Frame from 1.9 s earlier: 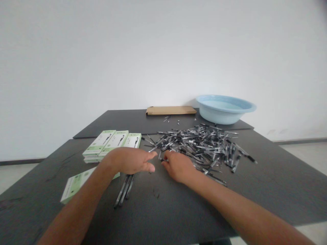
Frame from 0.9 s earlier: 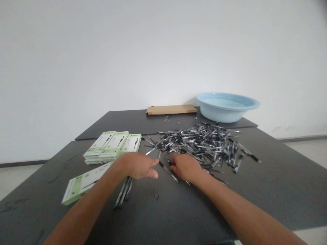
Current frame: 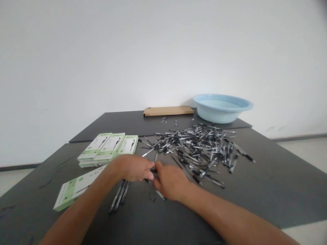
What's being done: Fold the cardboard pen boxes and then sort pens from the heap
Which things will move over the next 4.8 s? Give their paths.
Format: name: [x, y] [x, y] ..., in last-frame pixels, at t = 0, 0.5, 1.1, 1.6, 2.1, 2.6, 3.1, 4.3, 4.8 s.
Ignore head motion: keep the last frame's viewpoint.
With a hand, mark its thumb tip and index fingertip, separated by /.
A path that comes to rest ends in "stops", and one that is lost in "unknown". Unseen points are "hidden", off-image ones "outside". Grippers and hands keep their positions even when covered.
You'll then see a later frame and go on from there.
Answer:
clear pen barrel with black grip: [156, 189] [159, 174] [163, 157] [156, 159] [152, 161] stops
left hand: [151, 177]/[151, 172] [151, 178]/[151, 174] [153, 172]/[154, 163] [158, 173]/[154, 176] [150, 174]/[156, 160] [147, 174]/[154, 156] [146, 172]/[151, 158] [146, 171]/[140, 174] [147, 174]/[142, 175]
right hand: [156, 178]/[158, 169] [171, 158]/[173, 156] [166, 148]/[166, 152] [158, 163]/[157, 156] [170, 145]/[169, 146] [172, 150]/[167, 149] [176, 146]/[173, 146] stops

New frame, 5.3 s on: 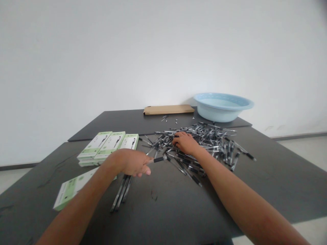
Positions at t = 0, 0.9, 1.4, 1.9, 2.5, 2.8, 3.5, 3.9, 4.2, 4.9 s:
clear pen barrel with black grip: [152, 161] [152, 161] [146, 155] [149, 157] [149, 158] [149, 158] [145, 156] [147, 157] [148, 159] [151, 161]
thin pen ink refill: hidden [171, 133] [187, 132] [175, 143] [175, 144] [174, 143] [166, 149] [162, 153] hidden hidden
left hand: [149, 174]/[145, 176] [148, 174]/[143, 177] [145, 167]/[138, 172] [147, 168]/[139, 173] [147, 169]/[139, 174] [147, 170]/[139, 174] [148, 170]/[138, 174] [149, 172]/[141, 175] [149, 171]/[142, 175] [148, 172]/[145, 174]
right hand: [177, 145]/[174, 145] [175, 134]/[172, 134] [191, 126]/[191, 129] [191, 130]/[192, 133] [190, 130]/[191, 133] [188, 131]/[188, 134] [175, 148]/[171, 148] [168, 158]/[163, 146] [167, 160]/[162, 151] [162, 168]/[160, 151]

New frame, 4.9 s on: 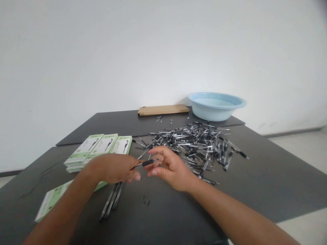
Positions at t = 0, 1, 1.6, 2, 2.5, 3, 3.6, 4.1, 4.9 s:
clear pen barrel with black grip: [142, 165] [142, 156] [141, 160] [140, 158] [138, 155] [142, 157] [143, 160] stops
clear pen cap with black clip: hidden hidden hidden [189, 105] [166, 138] [163, 146] [162, 151] [163, 152] hidden
left hand: [138, 177]/[136, 179] [140, 166]/[143, 154] [138, 169]/[142, 164] [136, 168]/[137, 170] [137, 168]/[133, 170] [141, 169]/[136, 172] [142, 172]/[140, 172] [141, 173]/[140, 173] [141, 172]/[134, 176]
right hand: [151, 173]/[151, 155] [191, 121]/[191, 121] [185, 123]/[185, 121] [186, 111]/[185, 110] [168, 140]/[170, 139] [166, 146]/[168, 145] [162, 153]/[164, 150] [163, 153]/[164, 150] [188, 135]/[187, 132]

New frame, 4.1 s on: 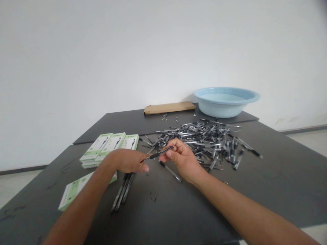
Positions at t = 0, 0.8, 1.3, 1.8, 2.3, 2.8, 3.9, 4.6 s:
small silver pen tip: hidden hidden hidden hidden hidden [175, 136] [167, 155] [166, 156]
left hand: [147, 170]/[146, 170] [147, 169]/[140, 173] [147, 170]/[140, 175] [147, 172]/[140, 176] stops
right hand: [167, 151]/[168, 148] [193, 133]/[192, 130] [192, 135]/[189, 134] [175, 149]/[177, 147] [178, 149]/[176, 148] [177, 142]/[175, 139] [168, 155]/[167, 154] [169, 158]/[166, 156]

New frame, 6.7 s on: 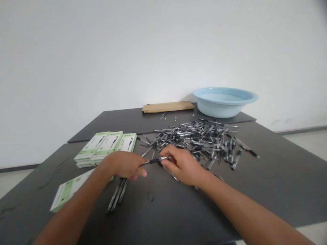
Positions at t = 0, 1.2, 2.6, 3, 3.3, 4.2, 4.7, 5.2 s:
clear pen cap with black clip: hidden hidden hidden hidden [183, 145] [183, 135] [168, 153] [169, 156]
right hand: [164, 163]/[162, 159] [164, 164]/[163, 161] [163, 164]/[162, 164] [163, 162]/[162, 162] [183, 148]/[183, 139] [182, 137]/[179, 133] [172, 157]/[167, 151] [172, 159]/[170, 156]

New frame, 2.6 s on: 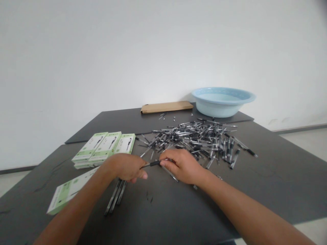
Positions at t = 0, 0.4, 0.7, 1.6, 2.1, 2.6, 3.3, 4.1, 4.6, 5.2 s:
clear pen barrel with black grip: [149, 165] [148, 165] [146, 163] [146, 163] [146, 163] [146, 163] [149, 164] [149, 167] [152, 172] [150, 172]
clear pen cap with black clip: hidden hidden [182, 145] [181, 135] [167, 153] [168, 156] [166, 160] [162, 163] [163, 169] [161, 167]
left hand: [145, 176]/[139, 181] [143, 176]/[138, 181] [141, 175]/[134, 180] [142, 176]/[135, 181] [142, 175]/[134, 182] [142, 175]/[136, 181] [142, 176]/[138, 180] [139, 178]/[146, 172] [143, 181]/[144, 180] [144, 176]/[147, 161]
right hand: [162, 164]/[161, 165] [162, 163]/[161, 162] [182, 148]/[182, 139] [181, 137]/[178, 134] [171, 158]/[166, 152] [171, 160]/[169, 156] [167, 164]/[164, 162] [164, 166]/[161, 165] [160, 175]/[157, 170] [161, 171]/[159, 168]

